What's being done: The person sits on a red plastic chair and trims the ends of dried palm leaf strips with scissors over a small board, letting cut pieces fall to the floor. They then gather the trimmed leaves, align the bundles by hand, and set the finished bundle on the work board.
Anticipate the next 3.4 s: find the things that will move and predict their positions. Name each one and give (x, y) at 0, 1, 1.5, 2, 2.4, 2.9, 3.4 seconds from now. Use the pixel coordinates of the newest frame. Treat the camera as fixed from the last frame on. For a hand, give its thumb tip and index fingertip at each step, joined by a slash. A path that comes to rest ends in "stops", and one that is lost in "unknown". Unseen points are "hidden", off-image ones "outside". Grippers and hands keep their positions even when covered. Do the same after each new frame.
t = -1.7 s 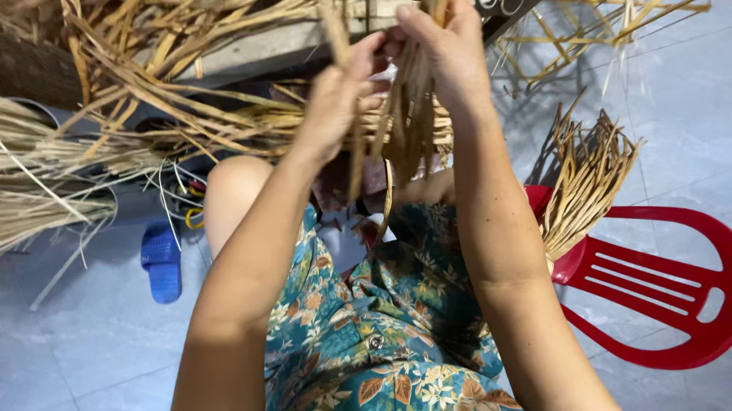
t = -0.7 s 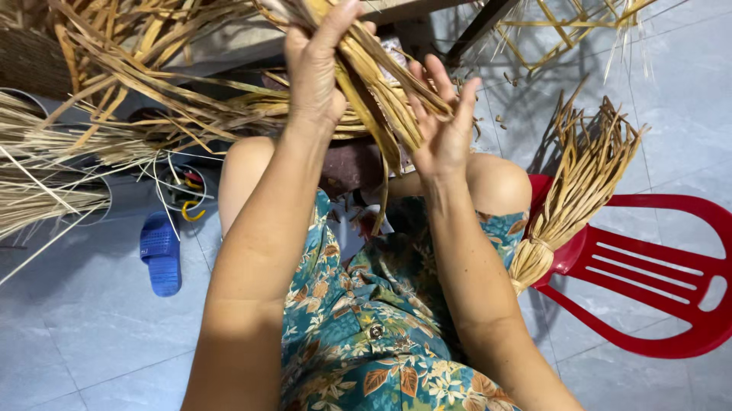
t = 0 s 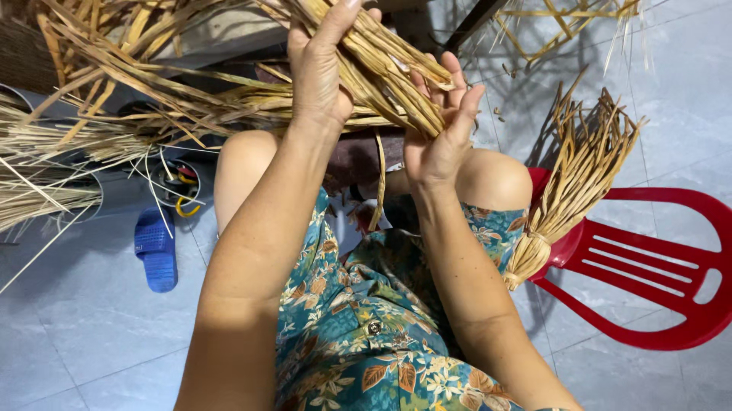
bundle of dried palm leaf strips: (357, 55) (344, 48) (345, 56) (347, 52) (328, 47) (260, 75) (258, 99)
left hand: (346, 4)/outside outside (332, 4)/(338, 16) (349, 12)/outside (282, 1)/(302, 19) (56, 42)/(72, 43) (330, 107)/(315, 45)
right hand: (483, 99)/(450, 68) (405, 126)/(413, 123) (479, 105)/(433, 77) (461, 98)/(422, 69) (394, 97)/(394, 80) (424, 90)/(426, 74) (417, 110)/(419, 75)

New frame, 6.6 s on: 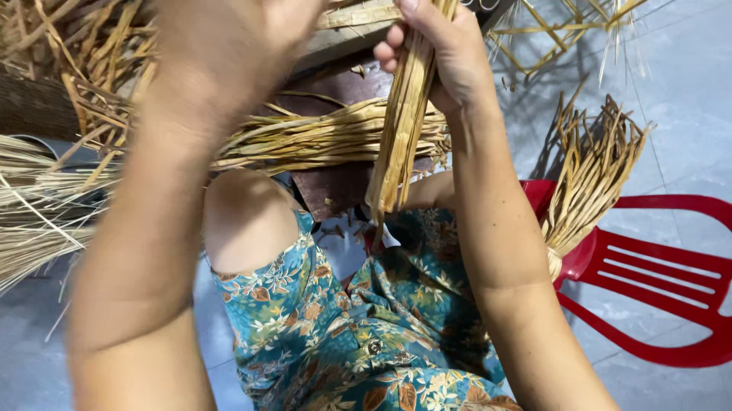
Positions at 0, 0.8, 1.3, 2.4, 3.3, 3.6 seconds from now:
bundle of dried palm leaf strips: (412, 80) (323, 62) (354, 66) (331, 57) (285, 122) (279, 130)
left hand: (338, 10)/(324, 15) (300, 13)/(303, 17) (358, 40)/(359, 28) (333, 45)/(347, 45) unknown
right hand: (406, 1)/(398, 17) (469, 73)/(416, 68) (447, 78)/(394, 65) (372, 126)/(377, 100) (423, 110)/(419, 99) (424, 123)/(420, 97)

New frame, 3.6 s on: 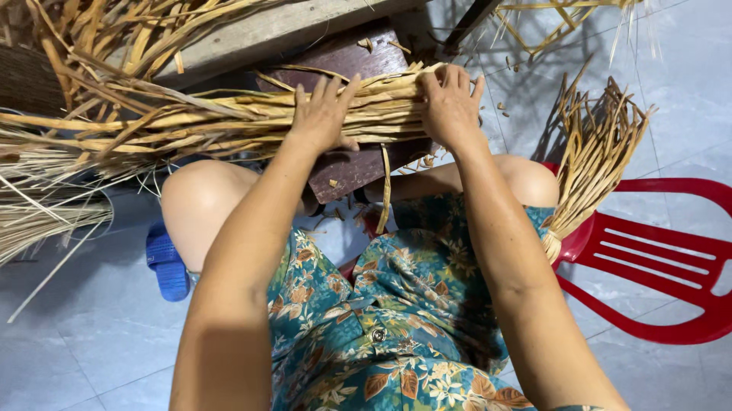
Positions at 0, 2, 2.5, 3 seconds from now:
right hand: (424, 104)/(421, 77) (363, 175)/(358, 118) (344, 146)/(344, 94) (329, 78)/outside

